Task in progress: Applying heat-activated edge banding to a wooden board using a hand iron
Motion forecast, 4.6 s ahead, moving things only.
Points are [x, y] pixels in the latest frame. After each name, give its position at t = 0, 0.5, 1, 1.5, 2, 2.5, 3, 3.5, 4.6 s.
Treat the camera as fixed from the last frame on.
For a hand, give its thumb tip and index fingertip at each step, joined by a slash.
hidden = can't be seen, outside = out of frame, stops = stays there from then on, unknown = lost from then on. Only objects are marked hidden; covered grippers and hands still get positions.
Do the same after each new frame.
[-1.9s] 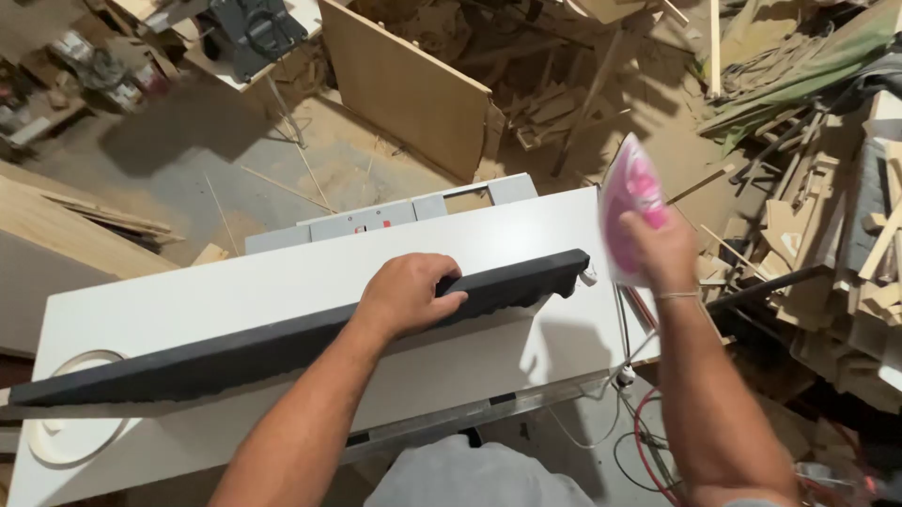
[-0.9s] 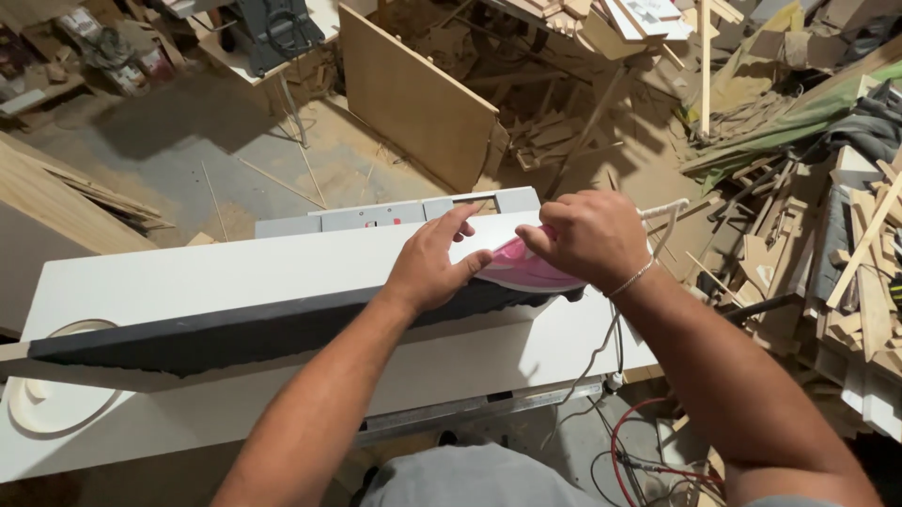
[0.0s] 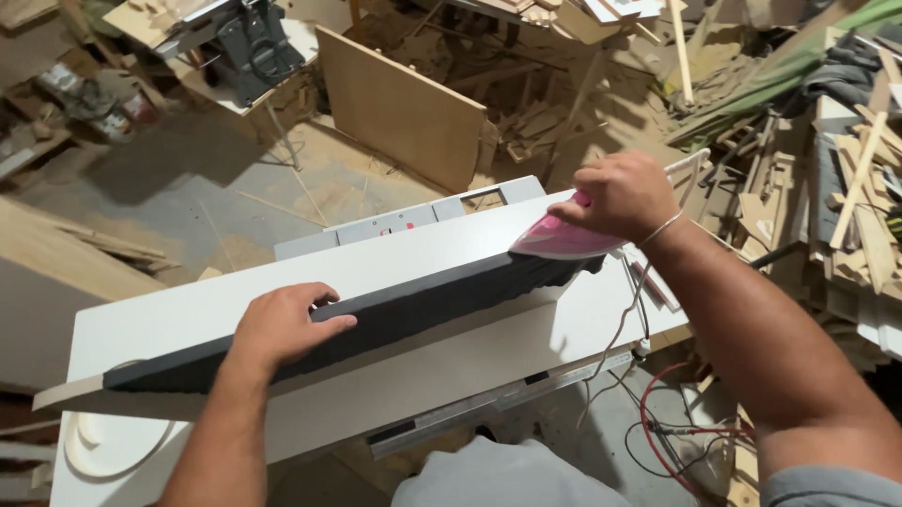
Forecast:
pink hand iron: [567, 232] [594, 227] stops
left hand: [348, 321]/[336, 299] [345, 326]/[330, 303] [343, 323]/[327, 311] stops
right hand: [554, 207]/[592, 200] [582, 191]/[624, 192] stops

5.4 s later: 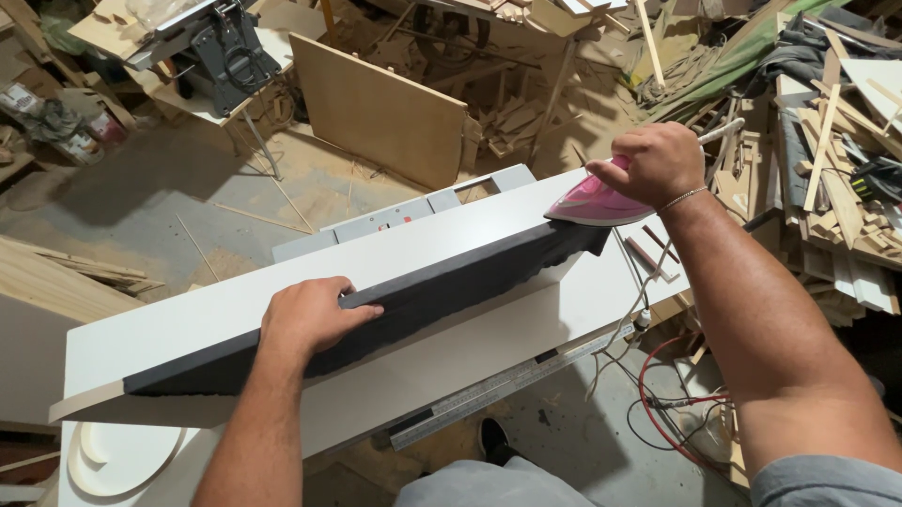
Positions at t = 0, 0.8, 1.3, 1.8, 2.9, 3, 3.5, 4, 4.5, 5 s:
pink hand iron: [600, 199] [600, 199] [602, 200] [600, 198] [573, 207] [560, 209] [496, 234] [439, 254] [433, 253] [430, 253]
long dark cloth: [390, 300] [391, 300] [411, 290] [413, 290] [403, 294] [403, 293] [401, 292] [397, 302] stops
left hand: [371, 309]/[348, 303] [370, 309]/[349, 301] [400, 303]/[383, 266] [396, 293]/[387, 279] [387, 293]/[377, 282] [386, 292]/[376, 284] [384, 290]/[375, 282] [383, 292]/[374, 276] [382, 297]/[377, 257] [377, 296]/[375, 261]
right hand: [591, 164]/[628, 164] [591, 163]/[628, 162] [590, 165]/[627, 162] [588, 164]/[625, 163] [558, 175]/[594, 170] [548, 179]/[585, 173] [472, 202]/[510, 194] [410, 222]/[452, 210] [404, 223]/[445, 209] [397, 223]/[441, 207]

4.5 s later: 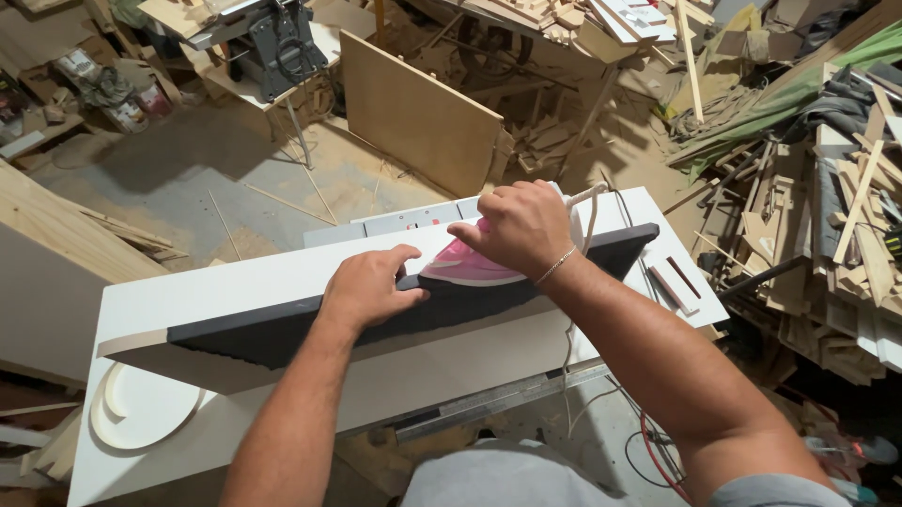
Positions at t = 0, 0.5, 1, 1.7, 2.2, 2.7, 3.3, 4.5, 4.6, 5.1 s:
pink hand iron: [475, 261] [472, 260] [482, 260] [603, 228] [609, 225] [614, 228] [665, 207] [710, 227] [715, 225] [736, 232]
long dark cloth: [433, 303] [431, 302] [436, 298] [435, 286] [438, 283] [448, 284] [427, 291] [452, 289] [451, 289] [432, 291]
wooden board with edge banding: [409, 342] [410, 340] [410, 338] [416, 330] [421, 326] [427, 328] [389, 331] [422, 321] [421, 324] [412, 336]
left hand: [419, 296]/[417, 257] [414, 295]/[414, 261] [419, 292]/[400, 282] [419, 290]/[398, 282] [419, 289]/[399, 283] [437, 299]/[423, 267] [579, 253]/[568, 239] [640, 243]/[649, 224] [647, 246]/[655, 233] [637, 238]/[644, 230]
right hand: [452, 229]/[491, 220] [446, 228]/[488, 218] [459, 229]/[498, 224] [594, 197]/[626, 194] [601, 191]/[634, 192] [604, 193]/[637, 197] [680, 171]/[704, 192] [734, 191]/[746, 220] [740, 185]/[752, 218] [772, 188]/[771, 228]

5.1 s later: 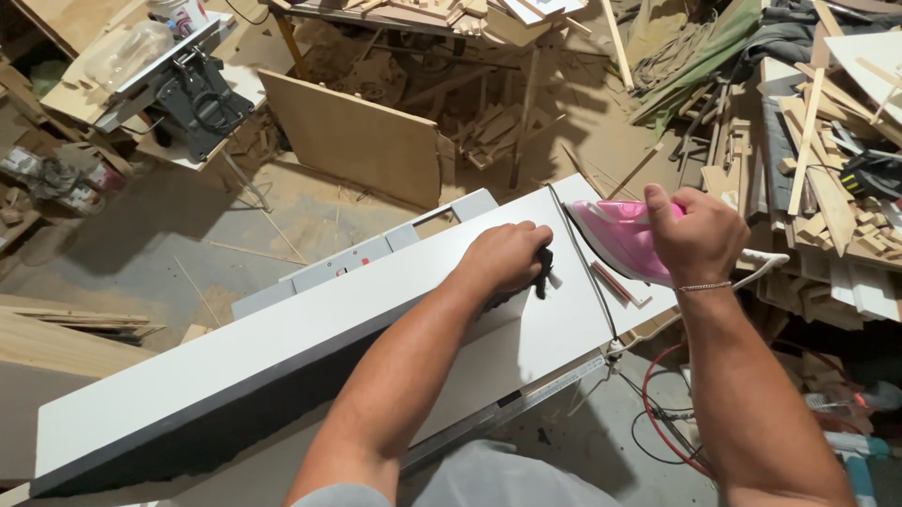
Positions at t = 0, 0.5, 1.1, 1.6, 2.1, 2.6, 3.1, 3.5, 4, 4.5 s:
pink hand iron: [629, 237] [584, 236] [511, 263] [460, 292] [385, 326] [318, 357] [304, 362] [308, 360] [440, 293] [505, 261]
long dark cloth: [310, 375] [315, 380] [252, 416] [305, 390] [300, 390] [292, 396] [285, 401] [288, 400] [288, 394] [293, 393]
wooden board with edge banding: [289, 432] [276, 434] [319, 417] [304, 433] [296, 435] [287, 440] stops
left hand: [528, 263]/[535, 251] [485, 292]/[475, 276] [364, 351]/[352, 336] [280, 395]/[273, 379] [240, 410]/[232, 396] [238, 408]/[229, 394] [234, 407]/[227, 392] [233, 406]/[225, 391] [236, 406]/[226, 392] [242, 405]/[228, 391]
right hand: [650, 186]/[667, 224] [590, 190]/[621, 212] [494, 231]/[534, 223] [438, 263]/[481, 250] [355, 298]/[401, 282] [282, 328]/[335, 306] [263, 335]/[317, 313] [274, 333]/[321, 316] [423, 262]/[456, 250] [482, 228]/[525, 227]

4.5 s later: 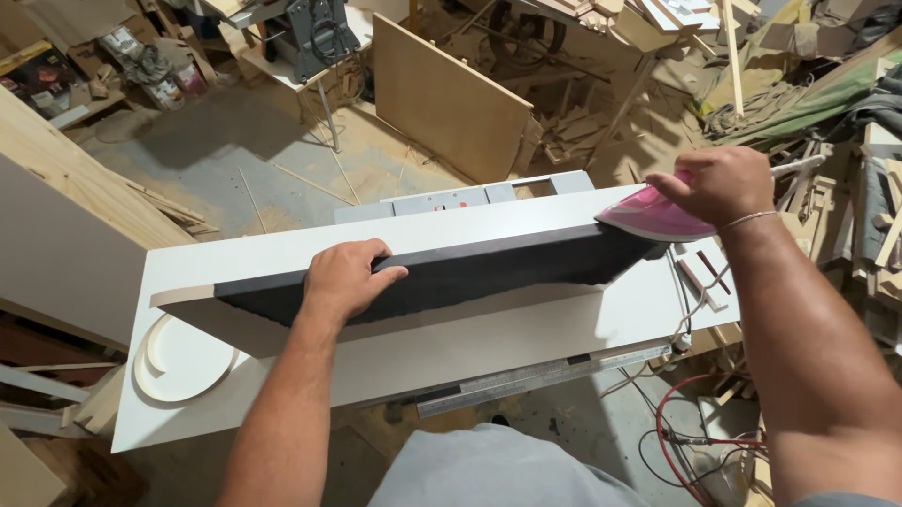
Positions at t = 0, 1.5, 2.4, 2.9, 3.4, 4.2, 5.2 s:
pink hand iron: [657, 213] [476, 239] [673, 204] [603, 217] [482, 237] [446, 243] [433, 244]
long dark cloth: [444, 275] [438, 280] [457, 262] [444, 271] [436, 279] [423, 291] [453, 286]
wooden board with edge banding: [426, 317] [422, 317] [446, 300] [432, 303] [419, 308] [257, 328] [473, 291]
left hand: [403, 271]/[386, 258] [396, 264]/[384, 254] [402, 263]/[387, 254] [401, 269]/[383, 257] [336, 281]/[327, 276] [260, 286]/[244, 280] [323, 296]/[302, 301]
right hand: [649, 176]/[685, 186] [458, 204]/[496, 203] [663, 168]/[701, 179] [590, 183]/[631, 195] [469, 199]/[512, 204] [433, 208]/[474, 208] [419, 213]/[459, 209]

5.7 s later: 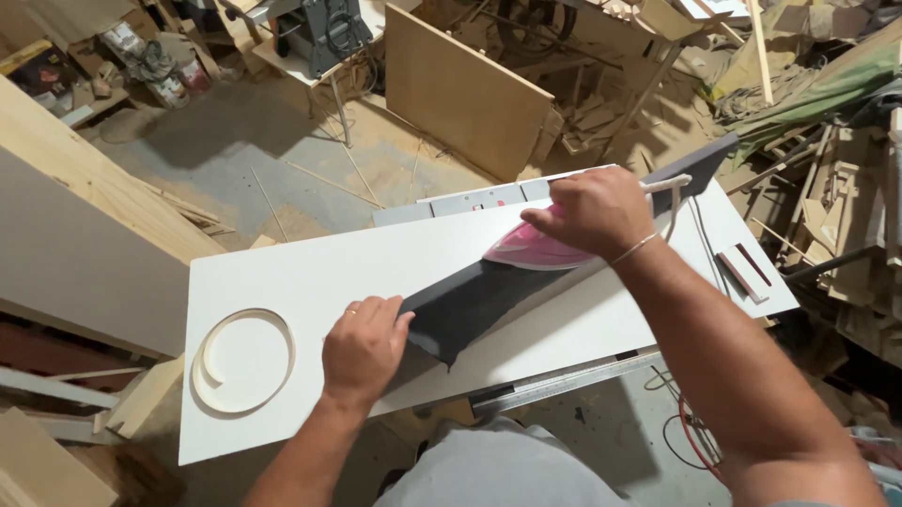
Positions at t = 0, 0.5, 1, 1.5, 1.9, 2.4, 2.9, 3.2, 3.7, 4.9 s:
pink hand iron: [538, 244] [568, 259] [548, 274] [646, 230] [649, 229] [634, 238] [576, 264] [532, 286] [484, 319] [491, 322]
long dark cloth: [524, 280] [539, 295] [505, 318] [594, 275] [593, 275] [590, 277] [554, 301] [546, 317] [553, 331] [616, 267]
wooden board with edge banding: [543, 292] [553, 296] [470, 327] [393, 356] [393, 365] [388, 370] [392, 363] [394, 359] [395, 361] [391, 353]
left hand: [413, 317]/[399, 302] [422, 352]/[409, 339] [420, 357]/[403, 346] [421, 353]/[402, 340] [512, 313]/[493, 288] [497, 311]/[481, 296] [431, 347]/[419, 335] [413, 361]/[404, 347] [413, 365]/[405, 350] [404, 359]/[401, 339]
right hand: [527, 215]/[568, 210] [555, 233]/[602, 229] [532, 268]/[576, 251] [634, 212]/[678, 209] [644, 206]/[681, 201] [620, 214]/[655, 203] [569, 252]/[599, 229] [527, 279]/[553, 250] [473, 309]/[504, 282] [460, 308]/[493, 287]

